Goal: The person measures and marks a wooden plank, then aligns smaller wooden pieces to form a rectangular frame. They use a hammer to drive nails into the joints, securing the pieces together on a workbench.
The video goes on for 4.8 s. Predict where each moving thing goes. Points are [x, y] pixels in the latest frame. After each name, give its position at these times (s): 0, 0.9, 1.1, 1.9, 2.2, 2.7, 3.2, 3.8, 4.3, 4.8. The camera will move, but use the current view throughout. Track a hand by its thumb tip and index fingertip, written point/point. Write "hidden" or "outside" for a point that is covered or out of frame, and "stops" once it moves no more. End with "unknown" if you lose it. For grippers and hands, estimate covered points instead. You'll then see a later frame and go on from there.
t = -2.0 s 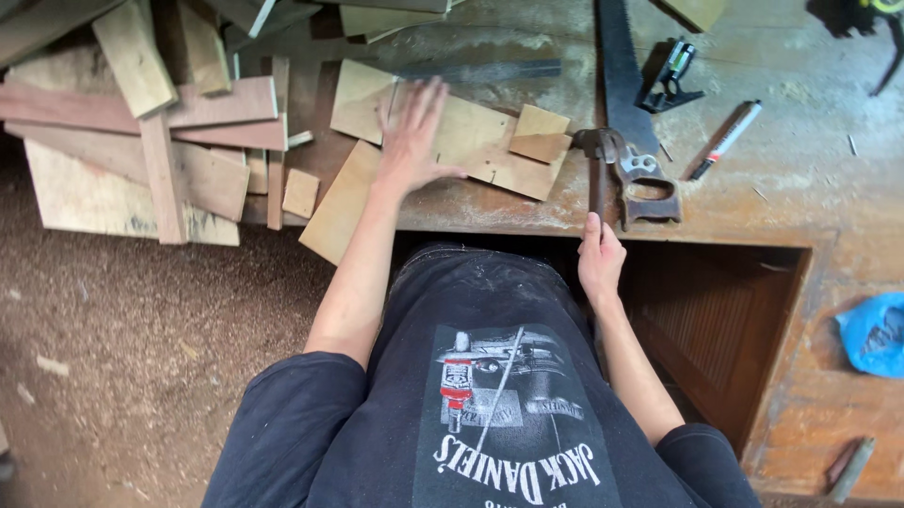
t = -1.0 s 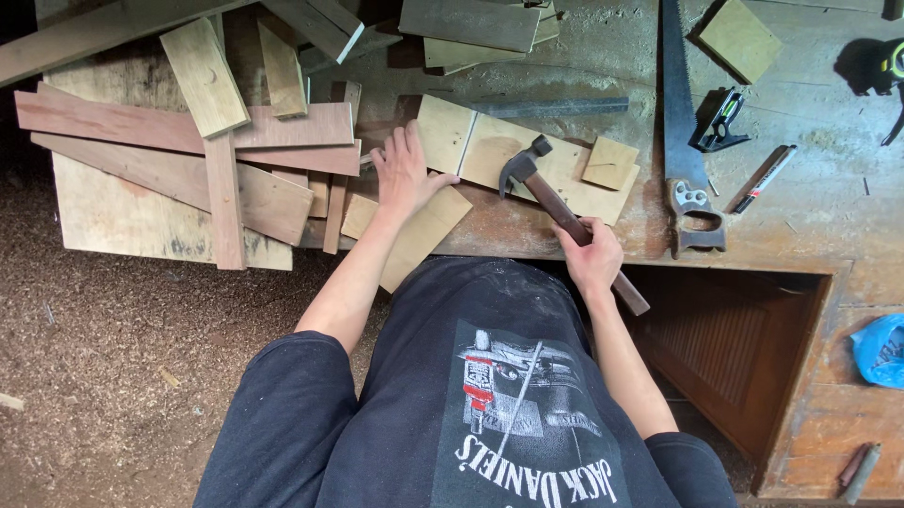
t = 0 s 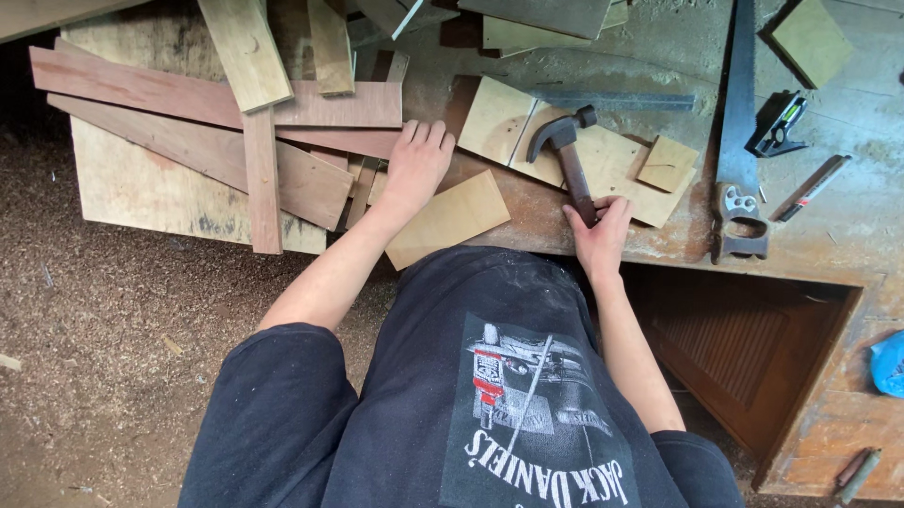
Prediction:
claw hammer with wooden handle: [575, 179] [576, 172] [576, 170] [565, 182] [567, 188] [585, 194] [594, 194] [606, 200] stops
long plywood plank with nailed block: [576, 152] [576, 152] [576, 152] [576, 152] [569, 153] [567, 157] [580, 164] [597, 166] stops
short rectangular plywood piece: [446, 219] [442, 209] [448, 201] [433, 175] [426, 157] stops
left hand: [439, 152]/[441, 141] [476, 239]/[473, 167] [482, 229]/[470, 152] [461, 126]/[466, 70] [436, 127]/[480, 64] [462, 176]/[480, 92] [495, 195]/[498, 106] [561, 187]/[562, 134] [562, 179]/[563, 128] [560, 183]/[565, 125]
right hand: [567, 210]/[602, 205] [568, 204]/[600, 201] [569, 203]/[602, 195] [560, 208]/[592, 199] [562, 208]/[591, 195] [583, 212]/[609, 199] [617, 207]/[644, 202] [649, 170]/[710, 162] [648, 166]/[712, 161] [663, 182]/[727, 140]

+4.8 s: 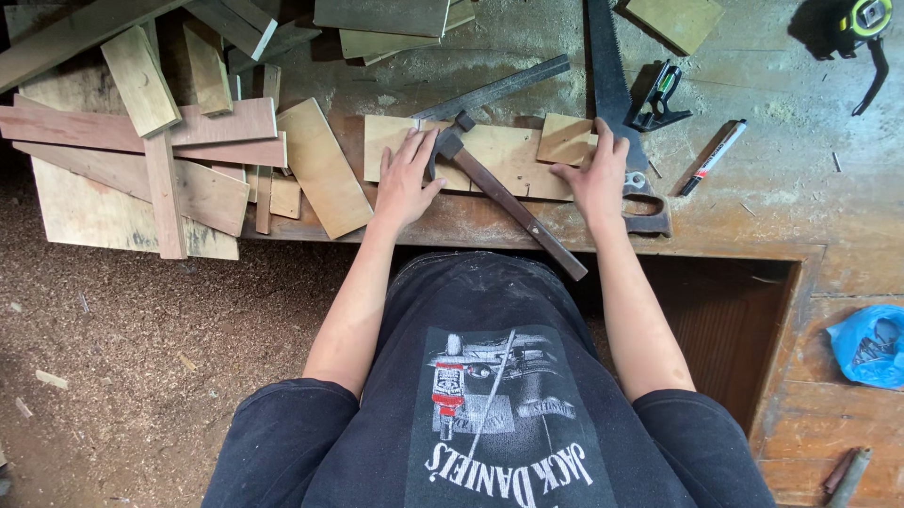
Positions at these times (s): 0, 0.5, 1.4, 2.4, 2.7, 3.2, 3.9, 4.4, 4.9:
claw hammer with wooden handle: [503, 195] [503, 195] [519, 193] [566, 113] [562, 102] [554, 109] [538, 116] [557, 107] [557, 107]
long plywood plank with nailed block: [479, 158] [477, 158] [468, 162] [417, 162] [417, 161] [418, 165] [395, 149] [434, 146] [446, 143]
white marker with black cap: [713, 157] [713, 157] [713, 157] [713, 157] [713, 157] [713, 157] [713, 157] [713, 157] [733, 139]
left hand: [444, 184]/[433, 129] [443, 185]/[432, 129] [416, 201]/[427, 121] [371, 205]/[373, 122] [378, 207]/[365, 118] [376, 210]/[374, 122] [380, 225]/[338, 156] [426, 225]/[375, 168] [440, 223]/[388, 173]
right hand: [552, 170]/[599, 120] [561, 171]/[594, 114] [533, 219]/[542, 204] [565, 167]/[582, 159] [559, 153]/[584, 140] [553, 182]/[582, 163] [551, 198]/[571, 184] [669, 179]/[705, 176] [703, 154]/[733, 146]

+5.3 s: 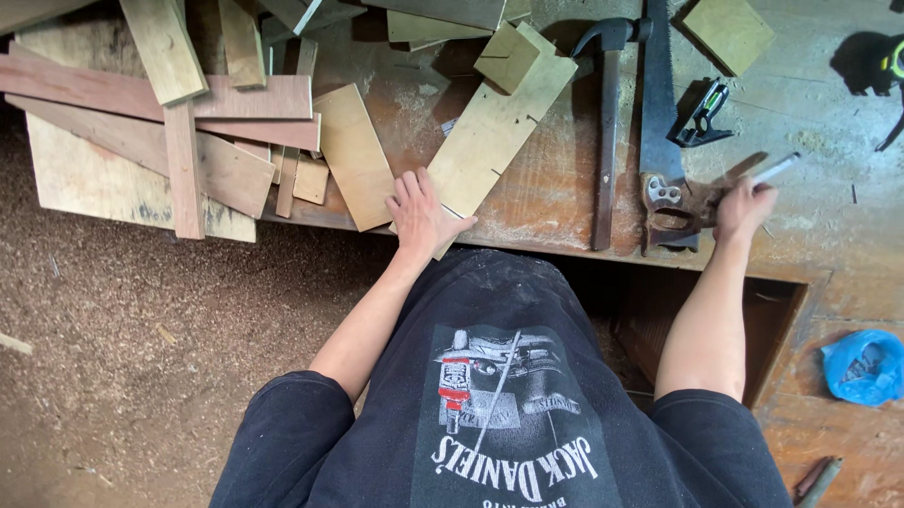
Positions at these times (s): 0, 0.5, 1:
long plywood plank with nailed block: [489, 143] [475, 155] [482, 153]
white marker with black cap: [768, 174] [615, 174] [625, 176]
left hand: [472, 223]/[419, 169] [447, 228]/[408, 161] [450, 229]/[415, 153]
right hand: [747, 179]/[753, 180] [593, 185]/[627, 173] [600, 185]/[629, 186]

